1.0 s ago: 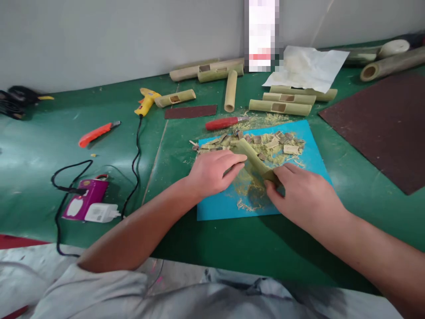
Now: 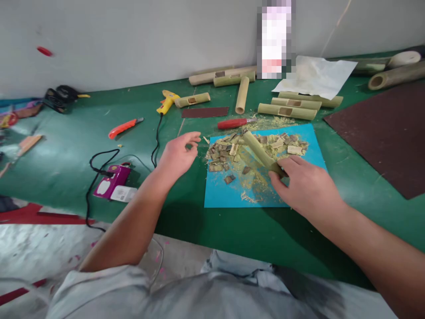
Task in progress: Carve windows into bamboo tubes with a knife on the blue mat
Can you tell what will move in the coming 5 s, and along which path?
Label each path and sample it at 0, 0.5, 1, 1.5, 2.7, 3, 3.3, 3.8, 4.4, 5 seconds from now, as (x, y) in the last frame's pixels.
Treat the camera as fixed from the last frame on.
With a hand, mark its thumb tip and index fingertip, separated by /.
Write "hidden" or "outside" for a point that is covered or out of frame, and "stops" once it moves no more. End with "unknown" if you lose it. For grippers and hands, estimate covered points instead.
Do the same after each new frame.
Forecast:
green bamboo tube with window: (265, 156) (262, 157) (262, 159) (261, 158) (256, 166) (256, 166) (256, 165) (256, 166) (255, 165) (269, 144)
blue mat: (264, 170) (264, 170) (264, 170) (264, 170) (271, 164) stops
left hand: (186, 150)/(191, 136) (203, 170)/(200, 149) (198, 152)/(194, 132) (212, 176)/(203, 149) (190, 172)/(191, 157) (188, 174)/(191, 160) (185, 174)/(192, 163) (184, 170)/(195, 164) (203, 163)/(196, 152) (208, 160)/(210, 144)
right hand: (262, 172)/(268, 177) (261, 173)/(267, 179) (261, 173)/(267, 178) (261, 174)/(267, 178) (256, 178)/(261, 182) (256, 178)/(260, 181) (256, 179)/(260, 182) (255, 179)/(259, 181) (255, 178)/(258, 181) (264, 162)/(268, 166)

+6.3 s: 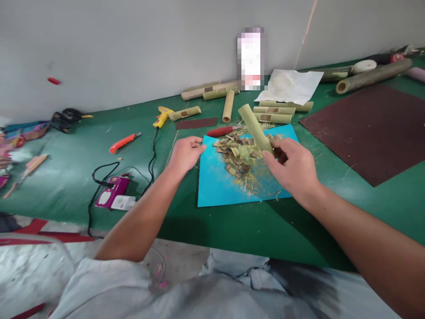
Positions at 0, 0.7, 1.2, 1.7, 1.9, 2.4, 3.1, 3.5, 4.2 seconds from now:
green bamboo tube with window: (258, 133) (262, 128) (263, 128) (260, 127) (261, 126) (295, 88) (312, 77) (271, 110) (242, 170)
blue mat: (251, 167) (252, 167) (249, 165) (246, 166) (247, 163) (255, 151) (254, 149) (248, 171) (242, 167)
pile of bamboo chips and shavings: (242, 157) (247, 156) (244, 157) (244, 155) (243, 154) (251, 146) (247, 145) (247, 152) (245, 151)
left hand: (196, 148)/(196, 145) (198, 135)/(202, 133) (192, 141)/(193, 136) (233, 199)/(231, 193) (233, 194)/(229, 198) (223, 167)/(224, 172) (211, 161)/(216, 165) (226, 197)/(223, 201) (191, 125)/(192, 118)
right hand: (252, 153)/(255, 154) (255, 150)/(256, 150) (255, 150)/(257, 151) (256, 149)/(260, 152) (256, 149)/(260, 151) (282, 125)/(283, 123) (297, 114)/(297, 113) (270, 138)/(272, 136) (248, 176)/(251, 175)

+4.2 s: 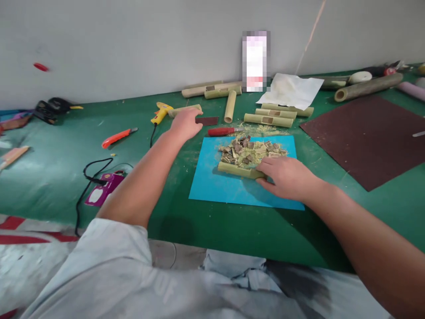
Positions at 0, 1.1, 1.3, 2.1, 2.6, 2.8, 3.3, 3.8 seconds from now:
green bamboo tube with window: (244, 172) (240, 184) stops
brown sandpaper strip: (203, 121) (199, 110) (183, 103) (254, 180) (264, 184) stops
left hand: (191, 124)/(193, 117) (189, 114)/(189, 113) (175, 83)/(166, 80) (246, 144)/(241, 140) (251, 157)/(250, 150) (249, 164)/(249, 151) (253, 160)/(250, 151) (251, 158)/(245, 159)
right hand: (248, 178)/(250, 177) (239, 182)/(241, 173) (242, 175)/(239, 164) (249, 156)/(252, 153) (254, 156)/(257, 155) (256, 153)/(256, 155) (254, 154)/(258, 154) (255, 155)/(259, 158)

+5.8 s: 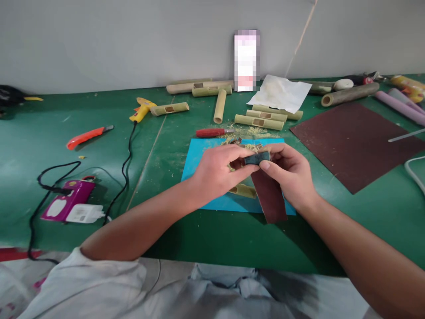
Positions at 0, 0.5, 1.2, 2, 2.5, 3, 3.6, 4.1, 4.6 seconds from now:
brown sandpaper strip: (268, 191) (267, 192) (268, 195) (264, 198) (261, 200) (267, 194) (266, 191) (264, 194) (267, 195)
left hand: (245, 165)/(246, 158) (247, 166)/(247, 164) (243, 166)/(236, 175) (240, 165)/(230, 174) (238, 163)/(224, 172) (239, 156)/(219, 169) (237, 155)/(236, 157) (242, 156)/(246, 148) (242, 161)/(228, 168)
right hand: (247, 162)/(250, 155) (249, 160)/(255, 162) (247, 162)/(258, 169) (244, 166)/(252, 174) (239, 171)/(247, 178) (245, 161)/(252, 169) (246, 162)/(252, 169) (243, 165)/(244, 168) (237, 169)/(242, 175)

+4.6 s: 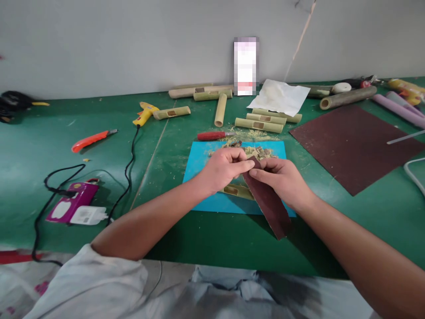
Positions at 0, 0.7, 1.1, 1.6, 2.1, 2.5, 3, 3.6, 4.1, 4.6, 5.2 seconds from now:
green bamboo tube with window: (238, 191) (238, 191) (238, 191) (238, 191) (230, 188) (230, 187) (232, 180) (232, 186) (231, 182) (231, 186) (234, 182)
brown sandpaper strip: (267, 197) (276, 191) (264, 151) (188, 122) stops
small sandpaper scrap: hidden (220, 133) (186, 148) (188, 156) (202, 167) (200, 167) (196, 167) (200, 170) (203, 172) (203, 167) hidden
left hand: (242, 163)/(228, 170) (206, 127)/(200, 142) (179, 142)/(175, 147) (186, 154)/(183, 156) (199, 166)/(200, 167) (191, 161)/(200, 156) (194, 163)/(198, 156) (205, 172)/(210, 170) (204, 168)/(208, 165) (203, 164)/(205, 164) (209, 174)/(210, 173)
right hand: (237, 171)/(242, 177) (247, 156)/(258, 166) (241, 123)/(250, 128) (217, 122)/(220, 115) (231, 195)/(235, 185) (229, 200)/(232, 189) (233, 189)/(234, 187) (233, 194)/(235, 195) (235, 189)/(236, 185) (234, 191)/(233, 185) (233, 195)/(232, 190)

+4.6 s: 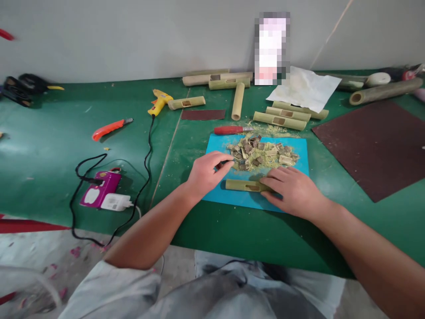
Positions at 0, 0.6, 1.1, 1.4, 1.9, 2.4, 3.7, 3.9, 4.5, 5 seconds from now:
green bamboo tube with window: (251, 186) (252, 183) (253, 182) (254, 181) (252, 181) (249, 181) (250, 180) (250, 181) (250, 179) (249, 176)
left hand: (221, 162)/(223, 161) (227, 172)/(226, 170) (231, 178)/(233, 175) (233, 179)/(234, 177) (230, 177)/(230, 176) (228, 179)/(230, 173) (231, 179)/(233, 173) (229, 177)/(231, 171) stops
right hand: (251, 190)/(249, 183) (248, 193)/(247, 188) (247, 191)/(246, 188) (246, 191)/(246, 188) (245, 191)/(248, 190) (244, 190)/(246, 188) (242, 188)/(245, 188) stops

